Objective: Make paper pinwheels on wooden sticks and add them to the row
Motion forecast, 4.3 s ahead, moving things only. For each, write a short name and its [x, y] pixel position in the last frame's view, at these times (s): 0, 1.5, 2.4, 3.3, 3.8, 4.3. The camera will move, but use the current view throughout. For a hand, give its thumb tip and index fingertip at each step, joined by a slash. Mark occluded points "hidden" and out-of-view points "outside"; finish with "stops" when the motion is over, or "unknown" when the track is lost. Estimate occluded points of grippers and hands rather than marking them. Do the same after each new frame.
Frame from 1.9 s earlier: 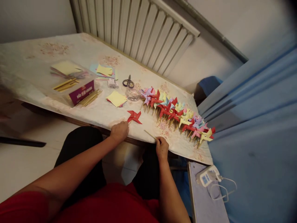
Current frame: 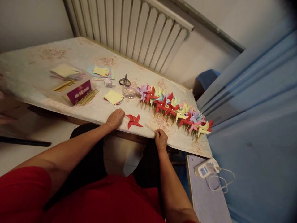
thin wooden stick: [152, 129] [147, 127] [147, 127] [143, 126] stops
left hand: [123, 115]/[124, 117] [133, 116]/[127, 111] [136, 120]/[130, 112] stops
right hand: [158, 132]/[155, 133] [154, 129]/[152, 129] [154, 129]/[151, 129] [149, 127]/[147, 129] stops

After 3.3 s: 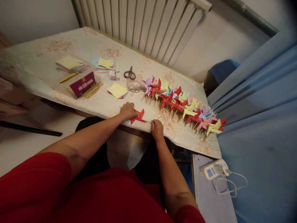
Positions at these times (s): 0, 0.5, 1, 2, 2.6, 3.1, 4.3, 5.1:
left hand: [140, 114]/[133, 106] [140, 114]/[133, 106] [139, 114]/[134, 106] [140, 114]/[134, 106] [139, 114]/[133, 106] [139, 114]/[133, 106] [139, 114]/[134, 107] [127, 111]/[129, 113]
right hand: [153, 122]/[151, 124] [153, 123]/[151, 125] [152, 123]/[150, 125] [151, 123]/[149, 125] [151, 122]/[149, 124] [151, 122]/[149, 124] [157, 125]/[155, 126] [159, 125]/[157, 125]

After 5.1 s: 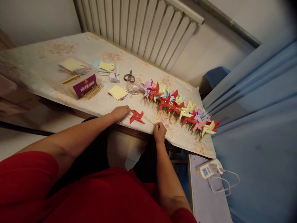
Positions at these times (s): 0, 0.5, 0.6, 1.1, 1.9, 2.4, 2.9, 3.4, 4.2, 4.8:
left hand: [127, 112]/[128, 114] [130, 111]/[131, 112] [130, 110]/[132, 111] [135, 108]/[136, 110] [139, 118]/[136, 112] [138, 122]/[136, 115] stops
right hand: [157, 125]/[155, 126] [158, 125]/[156, 125] [158, 124]/[156, 125] [158, 124]/[156, 124] [156, 124]/[154, 125] [155, 124]/[152, 125] [152, 123]/[150, 125] [151, 123]/[148, 125] [151, 123]/[149, 124] [156, 125]/[154, 126]

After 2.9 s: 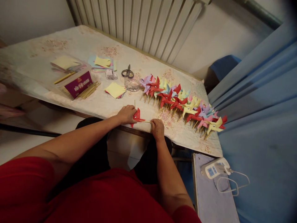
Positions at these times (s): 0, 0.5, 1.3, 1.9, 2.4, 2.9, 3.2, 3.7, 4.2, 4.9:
red paper pinwheel on a stick: [136, 118] [136, 117] [137, 117] [137, 117] [135, 117] [138, 116] [142, 108] [144, 96] [146, 92] [140, 91]
thin wooden stick: [146, 122] [145, 122] [145, 121] [149, 123] [155, 120] [155, 119] [153, 118] [145, 116] stops
left hand: [137, 122]/[136, 113] [137, 121]/[136, 114] [138, 120]/[136, 114] [139, 121]/[136, 114] [132, 107]/[134, 109] [130, 107]/[130, 109] [129, 110]/[128, 111] [138, 109]/[136, 109] [141, 107]/[138, 107] [135, 105]/[134, 106]
right hand: [153, 122]/[150, 123] [152, 121]/[149, 123] [152, 121]/[149, 123] [157, 124]/[155, 125] [162, 123]/[160, 124] [161, 123]/[159, 123] [160, 123]/[157, 123] [152, 119]/[150, 119] stops

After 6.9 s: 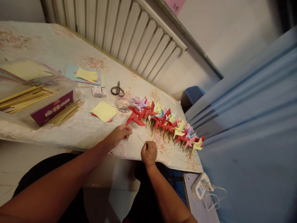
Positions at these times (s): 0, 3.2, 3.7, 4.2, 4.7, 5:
thin wooden stick: [142, 140] [68, 122] hidden hidden hidden hidden
right hand: [147, 145]/[145, 145] [99, 132]/[92, 134] [77, 126]/[74, 127] [122, 132]/[117, 132] [132, 132]/[131, 132] [135, 132]/[134, 134]

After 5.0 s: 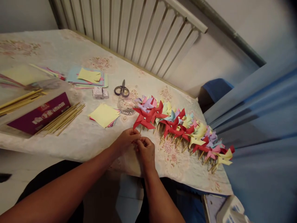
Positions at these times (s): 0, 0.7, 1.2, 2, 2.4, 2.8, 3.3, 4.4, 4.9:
red paper pinwheel on a stick: [145, 118] [137, 123] [131, 124] [130, 124] [130, 124] [134, 123] [139, 130] [154, 144] [153, 142]
left hand: [141, 136]/[138, 137] [133, 124]/[132, 121] [132, 124]/[129, 123] [132, 124]/[130, 122] [132, 124]/[130, 122] [130, 121]/[128, 125] [122, 140]/[123, 141] [119, 139]/[116, 137] [119, 138]/[115, 138]
right hand: [138, 140]/[137, 142] [135, 144]/[135, 146] [132, 144]/[132, 147] [132, 145]/[132, 148] [132, 145]/[131, 147] [134, 145]/[133, 146] [138, 152]/[137, 152] [162, 166]/[159, 166] [160, 162]/[159, 163]

